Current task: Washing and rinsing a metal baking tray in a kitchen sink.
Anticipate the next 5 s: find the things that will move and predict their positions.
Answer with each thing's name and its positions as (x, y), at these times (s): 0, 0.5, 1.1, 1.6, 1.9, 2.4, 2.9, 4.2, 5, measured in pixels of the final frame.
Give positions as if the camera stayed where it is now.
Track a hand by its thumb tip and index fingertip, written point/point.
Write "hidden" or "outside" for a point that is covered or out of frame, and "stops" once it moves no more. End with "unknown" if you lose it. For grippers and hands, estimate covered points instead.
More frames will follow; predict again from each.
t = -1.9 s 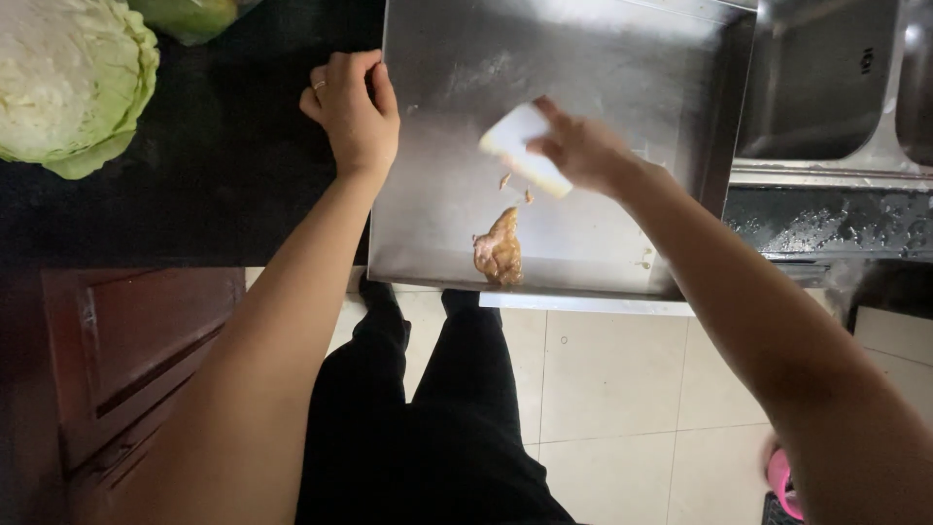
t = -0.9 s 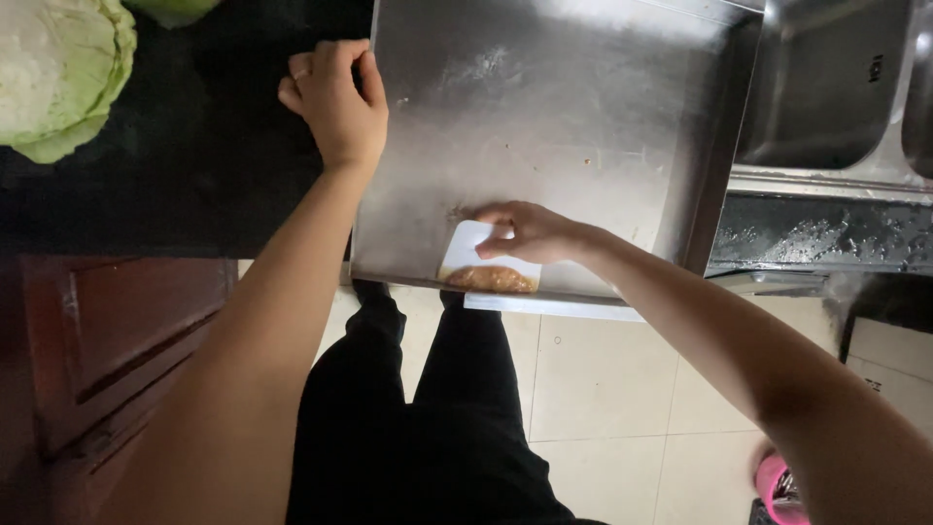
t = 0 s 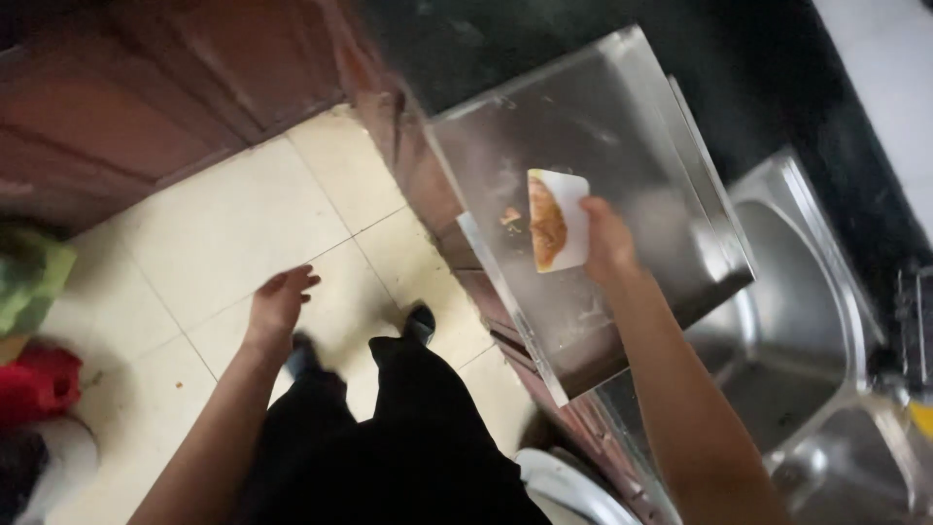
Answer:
white plastic scraper: (558, 220) (200, 227) outside outside outside outside outside (566, 408) (489, 280)
large lump of food residue: (547, 223) (190, 238) outside hidden hidden hidden hidden hidden hidden
left hand: (295, 268)/(305, 261) (93, 442)/(119, 423) outside outside outside outside outside (331, 386)/(342, 381) (424, 294)/(417, 277)
right hand: (580, 201)/(562, 199) (192, 194)/(178, 204) outside outside outside outside outside (565, 417)/(576, 405) (491, 288)/(508, 285)

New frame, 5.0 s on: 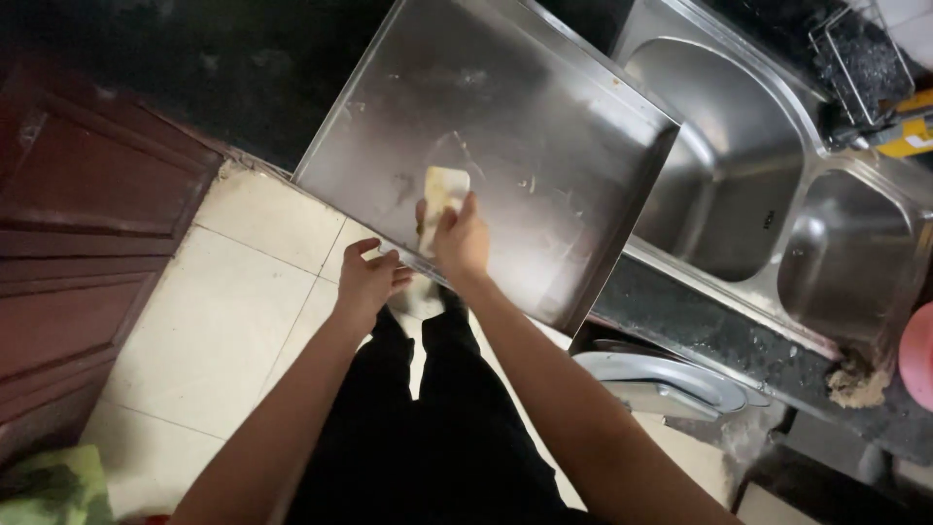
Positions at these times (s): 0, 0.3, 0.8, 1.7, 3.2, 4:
white plastic scraper: (445, 204) (610, 224) (489, 162) (392, 198) outside outside
small food scrap: (421, 213) (421, 213) (421, 213) (370, 213) outside outside
left hand: (393, 255)/(377, 244) (394, 255)/(374, 237) (389, 255)/(353, 234) (371, 233)/(381, 238) outside outside
right hand: (451, 210)/(465, 198) (616, 222)/(627, 215) (512, 160)/(508, 149) (398, 191)/(391, 173) outside outside

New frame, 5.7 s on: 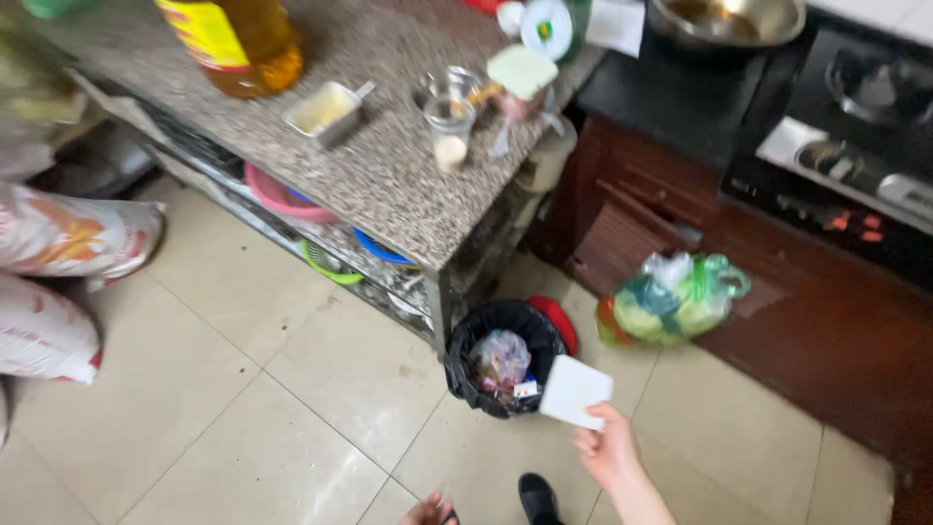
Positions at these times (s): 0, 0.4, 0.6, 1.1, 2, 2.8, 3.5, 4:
white plastic scraper: (576, 392) (762, 498) outside outside outside hidden hidden outside
right hand: (590, 409)/(590, 408) outside outside outside outside unknown

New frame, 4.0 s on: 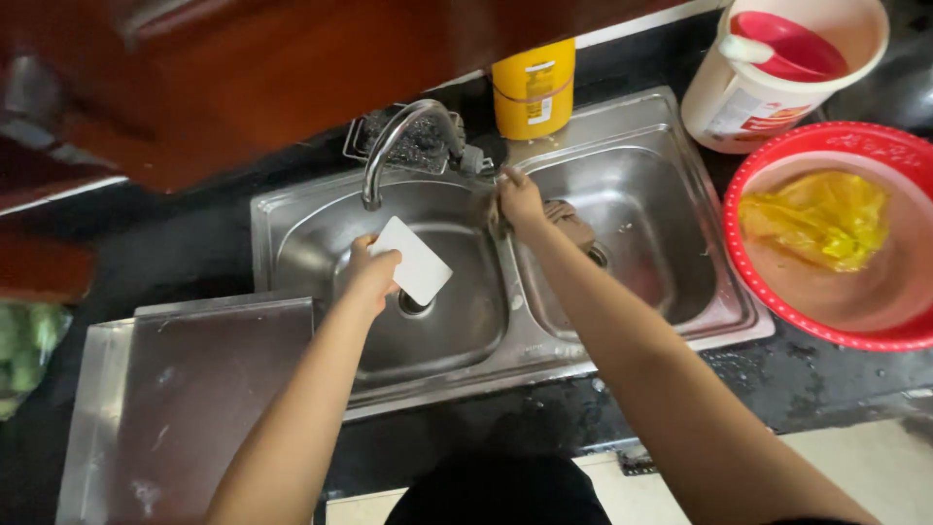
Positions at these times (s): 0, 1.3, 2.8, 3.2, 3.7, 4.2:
white plastic scraper: (411, 261) (386, 230) (417, 230) (410, 224) (428, 230) (402, 249)
brown mesh scrubbing rag: (497, 216) (492, 186) (454, 209) (500, 196) (512, 180) (514, 176)
faucet handle: (481, 163) (484, 152) (486, 144) stops
left hand: (398, 253)/(386, 236) (370, 250)/(384, 237) (425, 250)/(417, 245) (398, 221)/(393, 210) (407, 203)/(406, 206) (412, 222)/(405, 218)
right hand: (500, 177)/(499, 172) (487, 160)/(488, 145) (447, 200)/(449, 207) (494, 202)/(499, 191) (492, 149)/(494, 142) (489, 154)/(491, 141)

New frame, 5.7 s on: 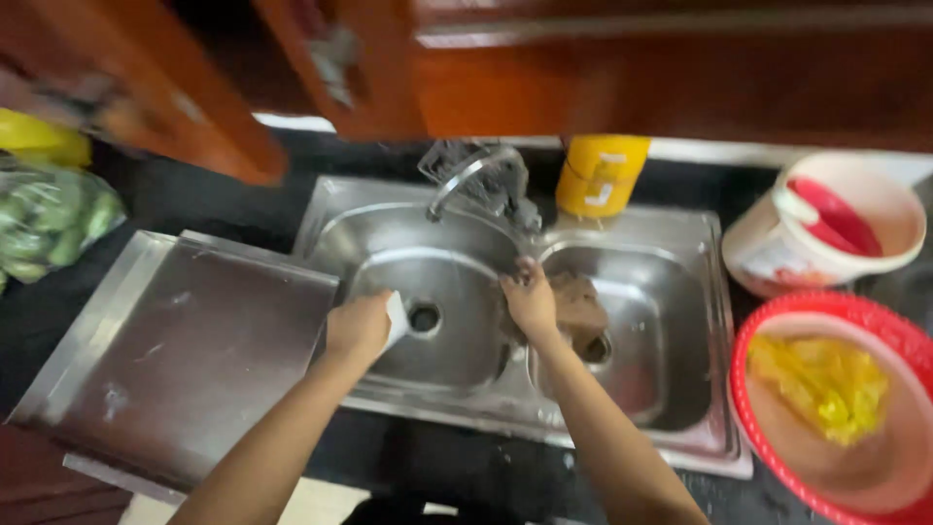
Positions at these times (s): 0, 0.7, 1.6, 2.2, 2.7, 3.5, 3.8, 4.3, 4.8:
metal baking tray: (175, 365) (175, 365) (175, 365) (175, 365) (175, 365) (269, 349) (269, 362) (392, 343) (468, 332)
white plastic scraper: (392, 321) (277, 241) outside hidden hidden hidden hidden hidden hidden
brown mesh scrubbing rag: (512, 318) (470, 334) (463, 310) (460, 349) (461, 340) (524, 310) (561, 319) (587, 261) (587, 234)
louvered wooden cabinet door: (160, 88) (73, 18) outside outside hidden hidden hidden hidden hidden
faucet handle: (528, 222) (528, 222) (528, 222) (528, 222) (528, 222) (528, 222) (528, 222) (528, 222) (564, 202)
left hand: (387, 312)/(386, 304) (242, 251)/(254, 257) outside outside outside (243, 456)/(193, 496) (257, 479)/(231, 487) (298, 432)/(285, 439) (347, 358)/(335, 345)
right hand: (504, 279)/(521, 262) (448, 300)/(461, 281) (452, 316)/(455, 309) (426, 319)/(426, 309) (427, 313)/(430, 305) (530, 274)/(513, 281) (567, 284)/(549, 288) (596, 230)/(594, 218) (585, 203)/(582, 204)

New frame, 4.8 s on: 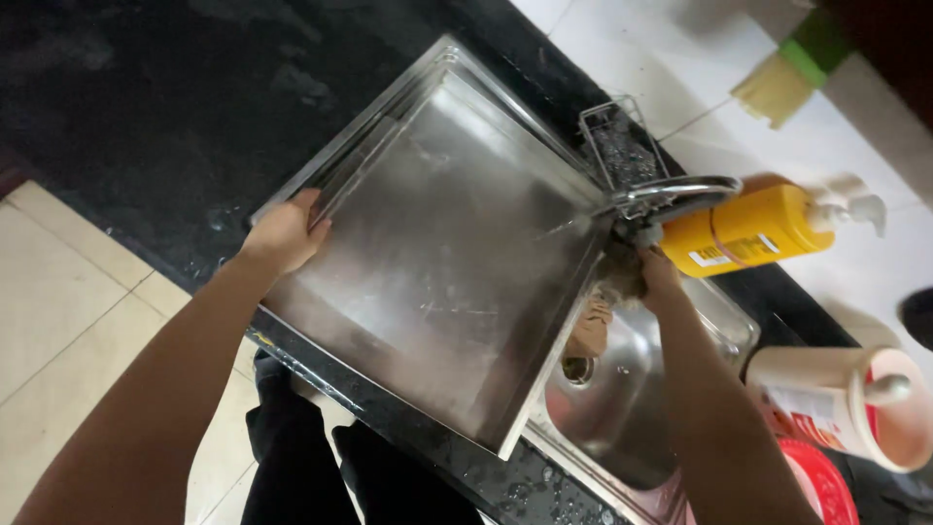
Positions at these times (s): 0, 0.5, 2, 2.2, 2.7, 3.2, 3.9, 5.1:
metal baking tray: (437, 262) (445, 261) (449, 253) (453, 255) (457, 264) (461, 239) (447, 227) (440, 221)
brown mesh scrubbing rag: (621, 271) (582, 290) (498, 240) (498, 240) (504, 221) (418, 176) (332, 234) (322, 246)
faucet handle: (641, 236) (639, 235) (639, 235) (641, 235) (624, 227) stops
left hand: (326, 222)/(316, 192) (349, 208)/(330, 185) (341, 207)/(322, 186) (344, 208)/(325, 190) (349, 207)/(332, 190) (337, 199)/(326, 185) (256, 166)/(306, 195) (296, 209)/(278, 211)
right hand: (642, 244)/(635, 240) (598, 264)/(612, 264) (644, 248)/(657, 241) (653, 237)/(645, 235) (495, 226)/(511, 205) (416, 198)/(433, 179) (353, 237)/(372, 229) (306, 263)/(304, 242)

